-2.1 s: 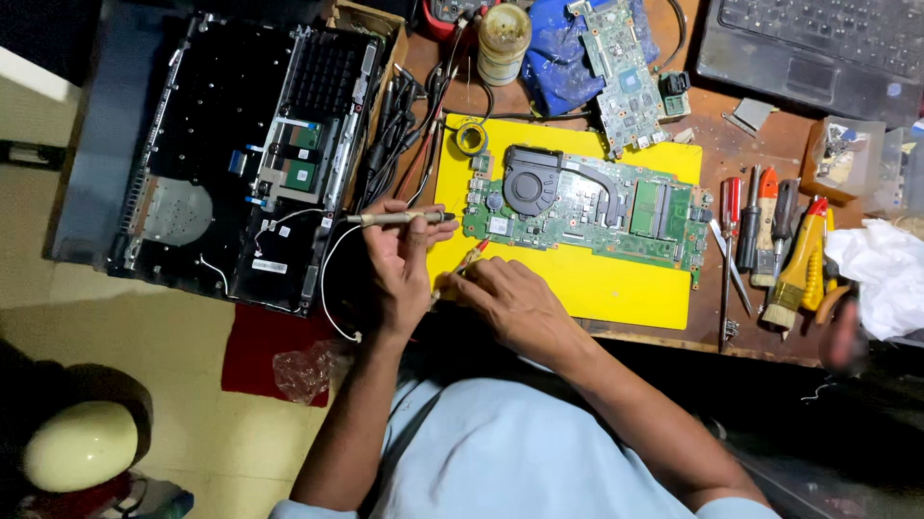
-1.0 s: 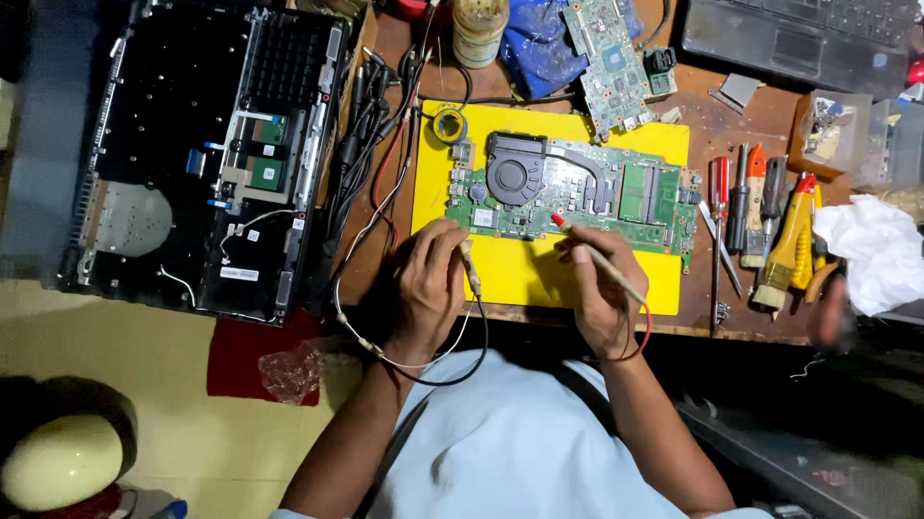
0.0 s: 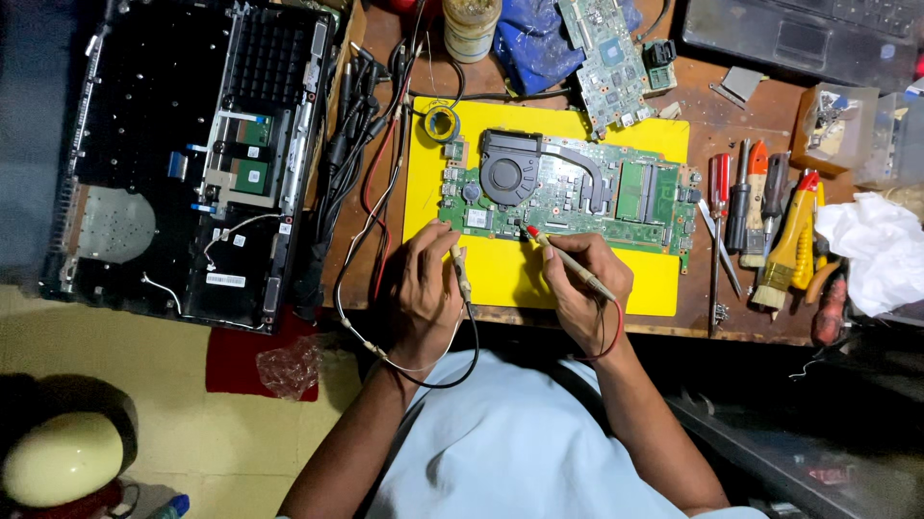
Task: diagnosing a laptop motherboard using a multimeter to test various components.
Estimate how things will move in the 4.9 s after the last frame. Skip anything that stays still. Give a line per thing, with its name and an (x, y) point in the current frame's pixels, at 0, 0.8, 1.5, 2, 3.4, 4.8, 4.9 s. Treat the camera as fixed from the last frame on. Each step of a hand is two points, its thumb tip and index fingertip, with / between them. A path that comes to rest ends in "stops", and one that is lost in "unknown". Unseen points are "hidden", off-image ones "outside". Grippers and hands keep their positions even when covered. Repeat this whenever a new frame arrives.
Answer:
red-tipped multimeter probe: (572, 262) (574, 263) (569, 261) (575, 259) (556, 278) stops
right hand: (548, 247)/(554, 244) (549, 248)/(556, 245) (548, 246)/(552, 242) (553, 245)/(558, 242) (538, 258)/(541, 256) stops

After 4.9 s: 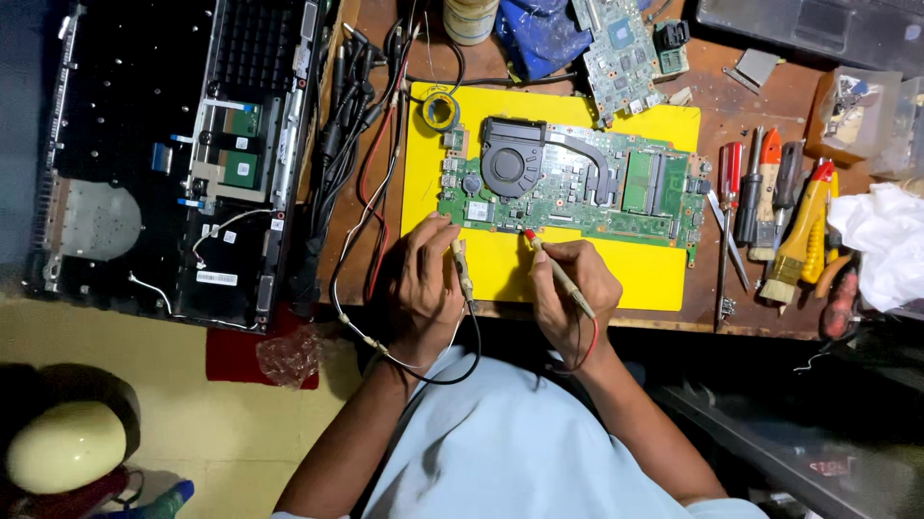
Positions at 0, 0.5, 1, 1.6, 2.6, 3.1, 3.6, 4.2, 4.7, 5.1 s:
red-tipped multimeter probe: (559, 274) (562, 270) (563, 272) (569, 264) (571, 261) (571, 261) (575, 263) (581, 250) (582, 250) (617, 245)
right hand: (542, 251)/(546, 254) (545, 249)/(547, 252) (546, 250)/(548, 252) (549, 245)/(553, 246) (552, 243)/(554, 244) (551, 244)/(553, 245) (553, 244)/(554, 245) (554, 231)/(552, 237) (555, 233)/(552, 235) (606, 234)/(587, 209)

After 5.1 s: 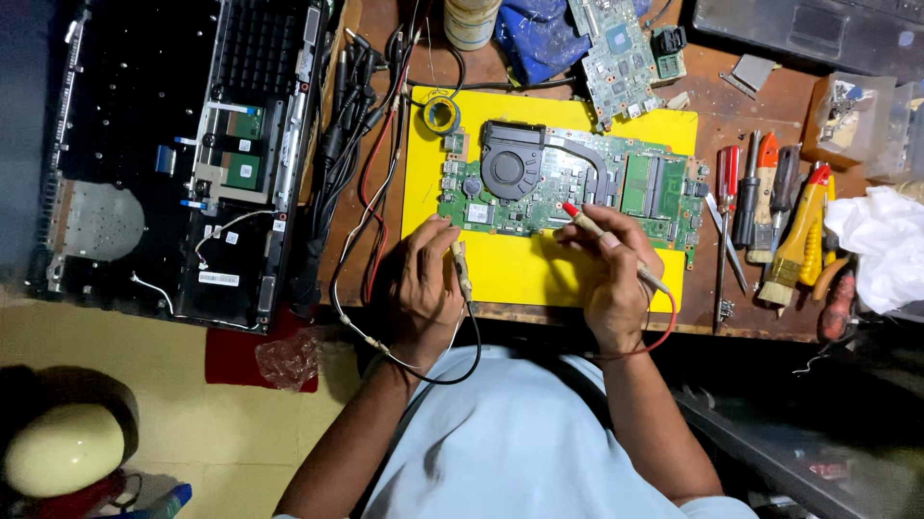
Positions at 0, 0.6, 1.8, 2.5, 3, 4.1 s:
black-tipped multimeter probe: (462, 268) (461, 268) (461, 268) (461, 268) (461, 269) (413, 171)
red-tipped multimeter probe: (615, 247) (587, 262) (576, 257) (572, 252) (572, 252) (490, 260)
left hand: (458, 248)/(459, 232) (460, 246)/(459, 231) (461, 243)/(458, 232) (459, 244)/(459, 232) (458, 245)/(458, 232) (435, 176)/(437, 180)
right hand: (604, 236)/(586, 211) (561, 245)/(560, 238) (540, 237)/(544, 228) (535, 232)/(540, 228) (536, 229)/(541, 226) (461, 236)/(469, 235)

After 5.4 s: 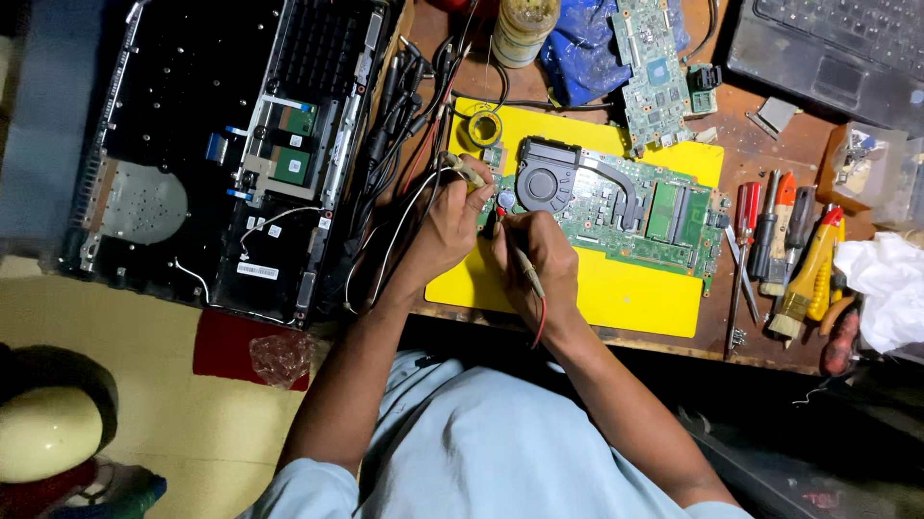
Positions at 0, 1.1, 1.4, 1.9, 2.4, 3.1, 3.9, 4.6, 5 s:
black-tipped multimeter probe: (468, 173) (465, 180) (466, 179) (468, 185) (471, 184) (468, 181) (544, 233) (698, 289) (700, 286)
red-tipped multimeter probe: (521, 255) (547, 224) (545, 214) (566, 190) (566, 189) (564, 189) (734, 312) (744, 312) (742, 312)
left hand: (490, 185)/(485, 190) (486, 182)/(487, 187) (486, 181)/(487, 188) (488, 184)/(489, 189) (491, 184)/(493, 189) (487, 184)/(488, 189) (586, 232)/(591, 223) (724, 275)/(725, 272) (724, 274)/(726, 269)
right hand: (500, 227)/(510, 229) (518, 201)/(525, 206) (513, 201)/(525, 202) (520, 188)/(529, 187) (523, 188)/(529, 190) (516, 190)/(525, 196) (699, 272)/(706, 262) (724, 279)/(727, 274) (721, 283)/(724, 280)

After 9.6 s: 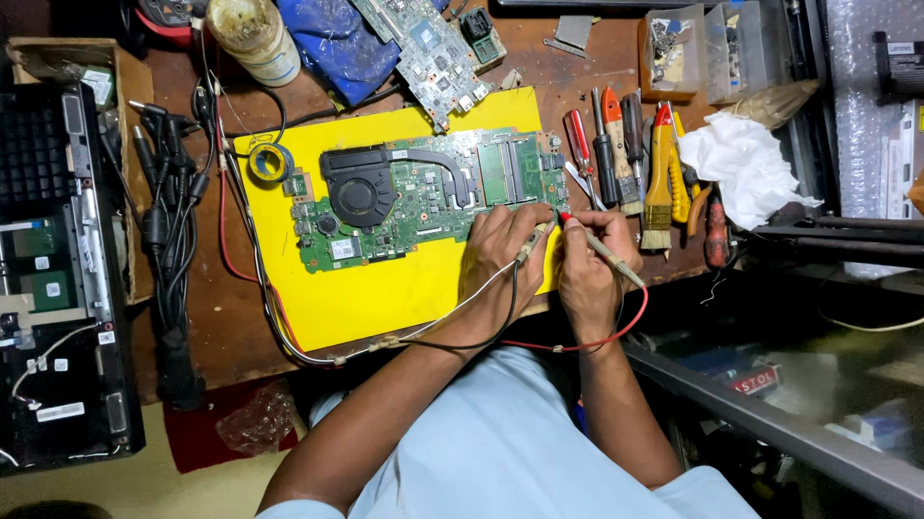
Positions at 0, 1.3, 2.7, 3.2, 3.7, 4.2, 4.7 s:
black-tipped multimeter probe: (533, 241) (532, 236) (350, 312) (358, 306) stops
red-tipped multimeter probe: (602, 249) (589, 251) (592, 260) (592, 256) (589, 258) (584, 259) (468, 281)
left hand: (552, 226)/(549, 222) (552, 220)/(552, 216) (368, 278)/(360, 272) (378, 270)/(371, 271) stops
right hand: (574, 221)/(577, 217) (569, 221)/(572, 220) (564, 226)/(573, 220) (565, 223)/(572, 217) (563, 225)/(571, 220) (558, 227)/(567, 222) (430, 260)/(437, 251)

